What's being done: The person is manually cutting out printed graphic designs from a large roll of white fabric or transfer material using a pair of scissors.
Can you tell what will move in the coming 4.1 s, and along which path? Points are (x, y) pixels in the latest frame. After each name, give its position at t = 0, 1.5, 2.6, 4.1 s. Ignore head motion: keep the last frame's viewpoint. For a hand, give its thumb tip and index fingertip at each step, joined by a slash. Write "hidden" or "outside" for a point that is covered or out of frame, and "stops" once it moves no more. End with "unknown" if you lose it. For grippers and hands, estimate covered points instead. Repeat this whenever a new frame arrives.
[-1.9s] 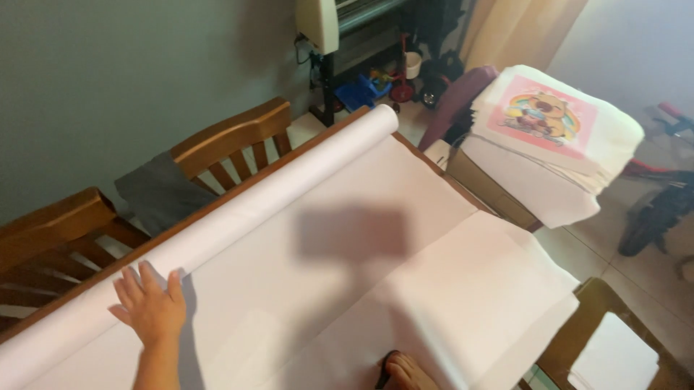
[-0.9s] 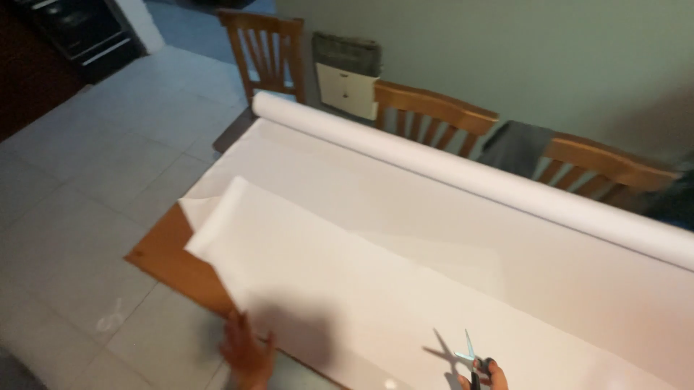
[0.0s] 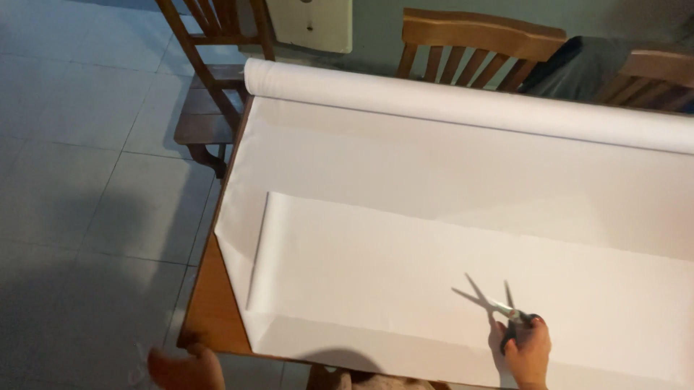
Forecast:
black-handled scissors: (513, 314) outside (413, 343) outside
long white fabric strip: (477, 298) (477, 298) (566, 319) (553, 333)
left hand: (191, 347)/(166, 349) (332, 378)/(341, 355) (417, 243)/(408, 237) (388, 269)/(379, 260)
right hand: (513, 344)/(533, 320) outside (392, 329)/(391, 343) (354, 389)/outside

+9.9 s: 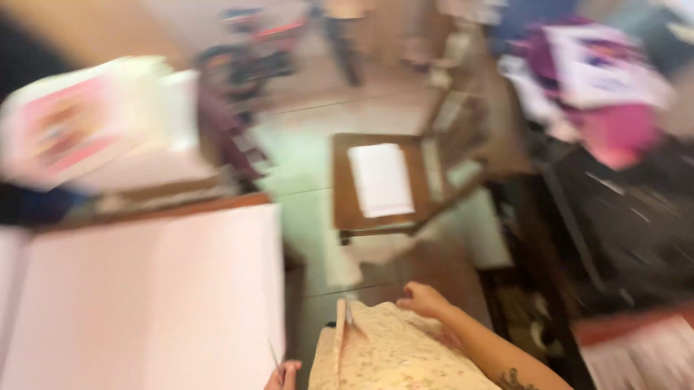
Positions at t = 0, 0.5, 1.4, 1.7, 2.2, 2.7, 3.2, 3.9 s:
black-handled scissors: (278, 365) (276, 380) (280, 327) (284, 327) (293, 324) (305, 329) (303, 330) outside
long white fabric strip: (211, 303) (211, 303) outside outside outside outside outside outside
left hand: (292, 365)/(301, 366) (289, 372)/(289, 384) (290, 325)/(274, 332) (286, 329)/(280, 330) (289, 333)/(285, 329) (303, 335)/(297, 333) (307, 330)/(295, 333) outside
right hand: (396, 303)/(404, 295) (266, 219)/(266, 209) (244, 201)/(249, 191) (250, 196)/(257, 190) (273, 188)/(276, 186) (273, 199)/(279, 194) (275, 198)/(280, 188) outside

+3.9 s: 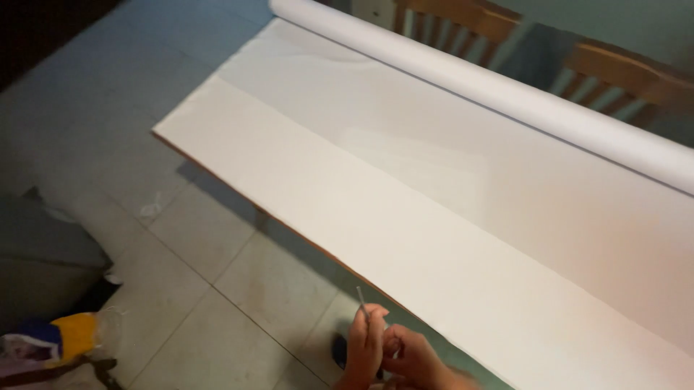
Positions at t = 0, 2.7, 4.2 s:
black-handled scissors: (367, 320) (95, 169) (99, 151)
long white fabric strip: (385, 238) (292, 184) (279, 176)
left hand: (375, 315)/(385, 317) (188, 76)/(194, 69) (166, 72)/(178, 77)
right hand: (380, 358)/(388, 350) (92, 149)/(91, 159) (90, 133)/(92, 145)

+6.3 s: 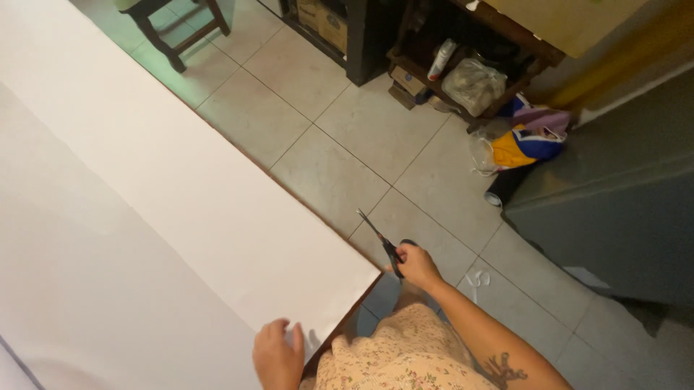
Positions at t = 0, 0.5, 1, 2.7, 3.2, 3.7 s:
black-handled scissors: (388, 247) (476, 200) (409, 147) hidden hidden (152, 76)
long white fabric strip: (163, 168) (163, 168) (163, 168) (163, 168) (53, 63) (121, 111)
left hand: (295, 326)/(287, 322) (313, 267)/(281, 263) (337, 225)/(316, 219) unknown
right hand: (386, 269)/(395, 259) (476, 217)/(481, 217) (418, 160)/(415, 153) outside outside outside

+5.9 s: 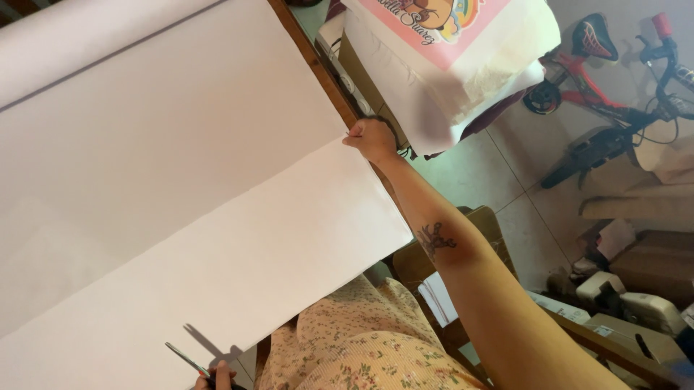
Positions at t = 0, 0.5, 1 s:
black-handled scissors: hidden (216, 374) outside
long white fabric strip: (201, 287) (177, 314) (83, 367)
right hand: (346, 141)/(351, 137) (345, 140)/(356, 141) (341, 157)/(347, 151)

